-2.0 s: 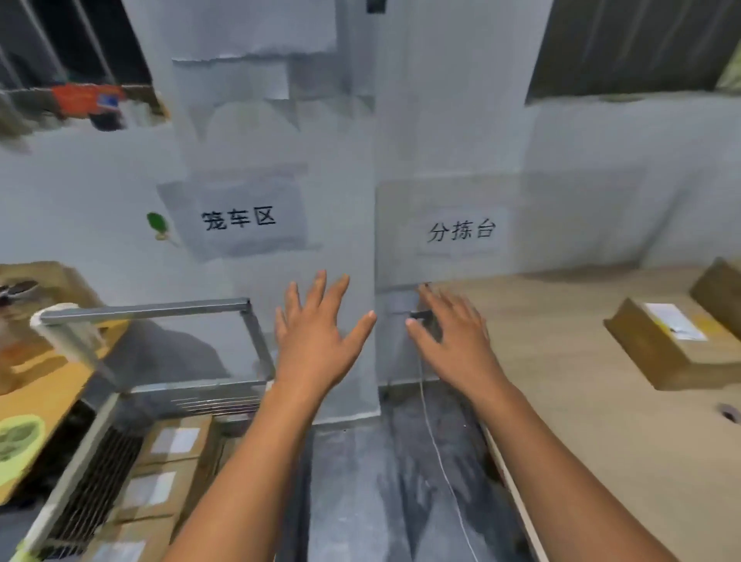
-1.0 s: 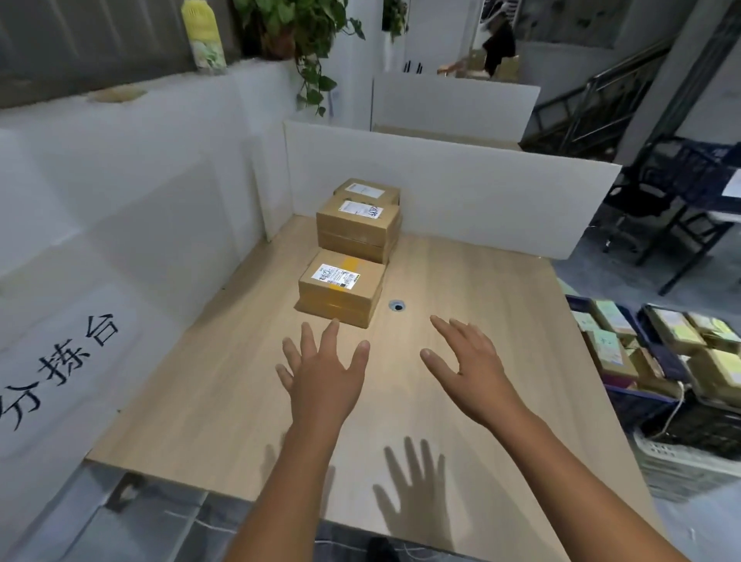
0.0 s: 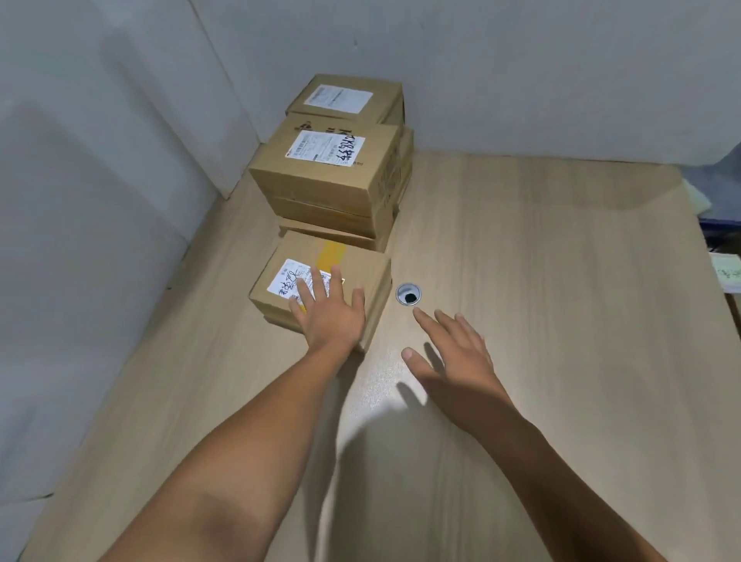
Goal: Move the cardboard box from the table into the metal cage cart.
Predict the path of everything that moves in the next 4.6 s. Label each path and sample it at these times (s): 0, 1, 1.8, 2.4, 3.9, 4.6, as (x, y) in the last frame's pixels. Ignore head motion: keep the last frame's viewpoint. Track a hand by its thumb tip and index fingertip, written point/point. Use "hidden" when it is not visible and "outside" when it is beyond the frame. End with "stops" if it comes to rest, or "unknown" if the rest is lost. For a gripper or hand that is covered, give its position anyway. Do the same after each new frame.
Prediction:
cardboard box with yellow tape: (322, 286) (312, 500) hidden hidden outside outside
left hand: (356, 286)/(333, 268) (339, 552)/(269, 504) unknown
right hand: (410, 348)/(417, 306) (348, 529)/(334, 463) unknown

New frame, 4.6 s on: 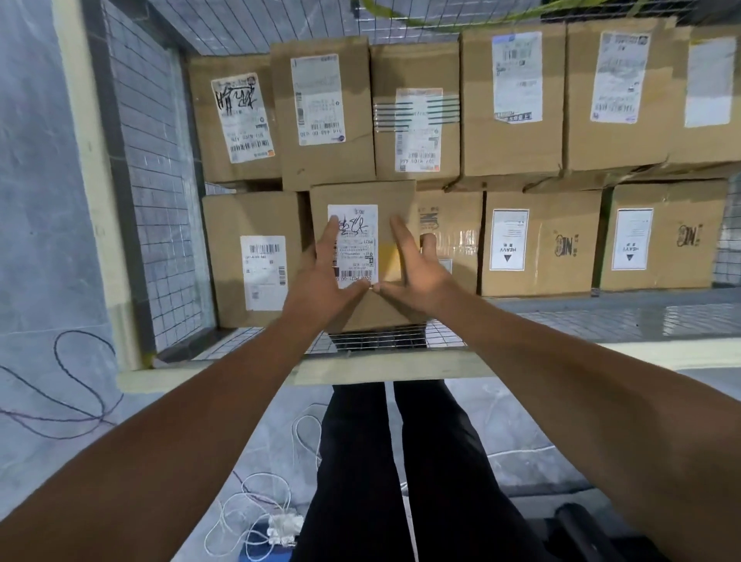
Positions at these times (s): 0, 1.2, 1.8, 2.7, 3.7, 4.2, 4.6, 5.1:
cardboard box with yellow tape: (366, 253) (352, 243) stops
left hand: (367, 282)/(332, 218) (468, 432)/(428, 305) unknown
right hand: (372, 288)/(393, 215) (627, 475)/(673, 380) unknown

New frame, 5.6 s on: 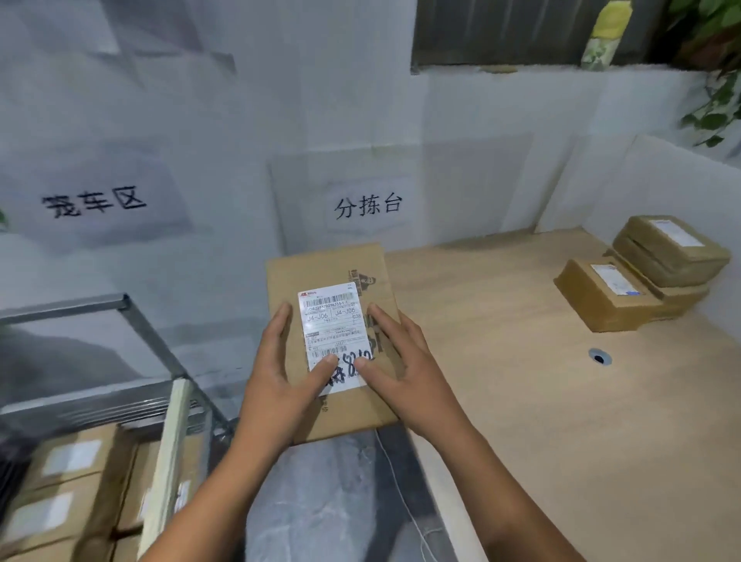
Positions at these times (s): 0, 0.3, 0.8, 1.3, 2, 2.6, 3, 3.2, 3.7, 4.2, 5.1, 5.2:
large cardboard box with black handwriting on label: (333, 338) outside outside outside outside outside outside outside outside stops
left hand: (337, 357)/(290, 302) (55, 519)/outside outside outside outside outside outside outside outside outside (492, 330)/(481, 310) (518, 333)/(507, 315)
right hand: (356, 360)/(371, 300) (92, 498)/(90, 417) outside outside outside outside outside outside outside (87, 535)/(114, 470) (527, 356)/(551, 341) (552, 364)/(576, 352)

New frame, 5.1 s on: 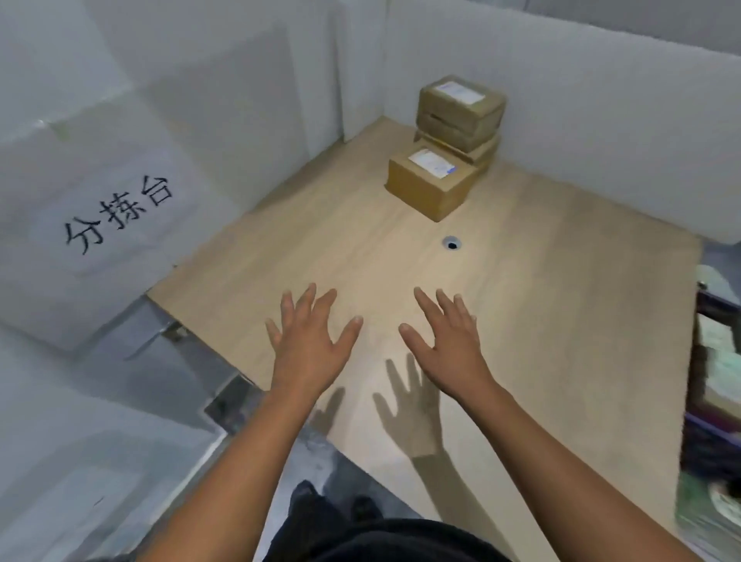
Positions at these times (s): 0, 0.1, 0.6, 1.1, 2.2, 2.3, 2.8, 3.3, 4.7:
small cardboard box with blue-marked label: (432, 180) (432, 180) (432, 180) (428, 182) (361, 421) (334, 451) outside outside outside
left hand: (356, 316)/(333, 291) (384, 299)/(363, 276) (437, 208)/(422, 202) (448, 187)/(441, 182) (377, 462)/(319, 399) (355, 491)/(287, 434) outside outside outside
right hand: (404, 323)/(418, 287) (430, 314)/(444, 282) (453, 244)/(473, 232) (453, 216)/(472, 205) (382, 446)/(382, 389) (360, 472)/(354, 414) outside outside outside

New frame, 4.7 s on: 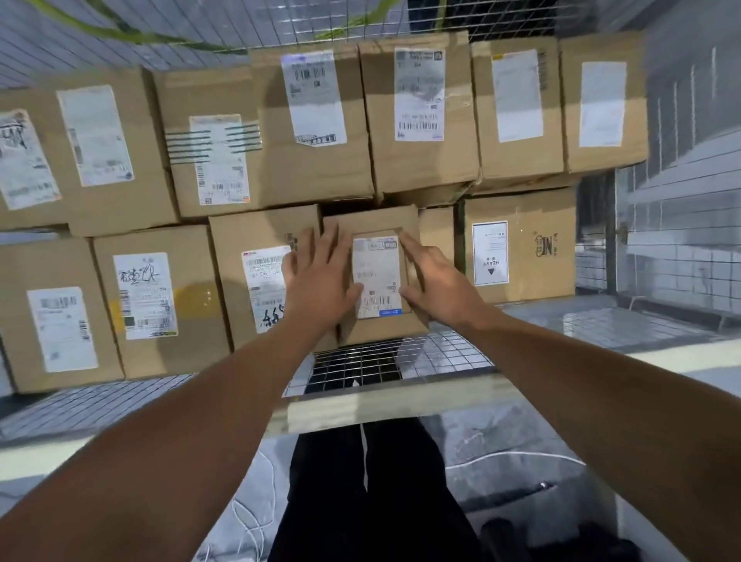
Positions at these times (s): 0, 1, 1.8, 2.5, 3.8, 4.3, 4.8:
small cardboard box with blue-marked label: (376, 275) (375, 258) stops
left hand: (359, 285)/(343, 230) outside/(722, 402) unknown
right hand: (399, 290)/(403, 230) outside unknown

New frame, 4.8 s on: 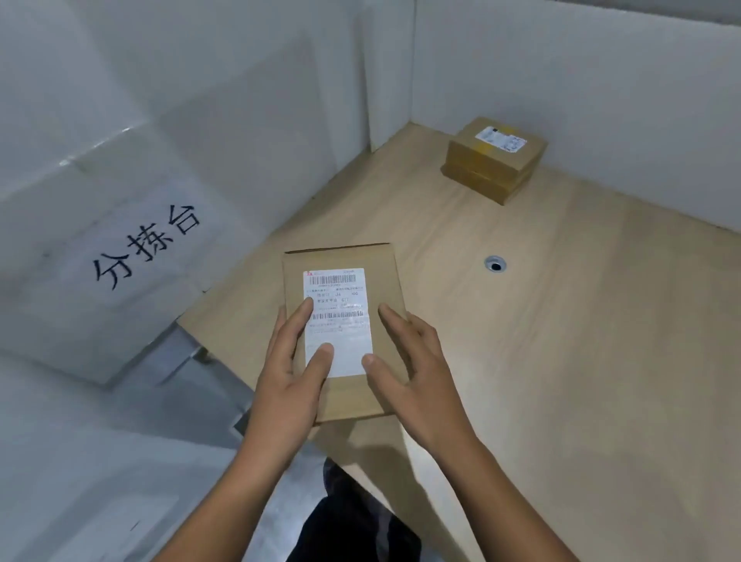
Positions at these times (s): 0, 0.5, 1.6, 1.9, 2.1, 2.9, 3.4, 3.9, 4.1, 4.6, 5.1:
worn cardboard box with white label: (344, 330) outside outside outside outside outside outside outside outside hidden hidden
left hand: (328, 345)/(311, 296) outside outside outside outside outside outside outside outside (306, 382)/(264, 341) (524, 251)/(498, 221)
right hand: (367, 358)/(379, 305) outside/(115, 548) outside outside outside outside outside outside outside (359, 365)/(369, 318) (573, 262)/(585, 237)

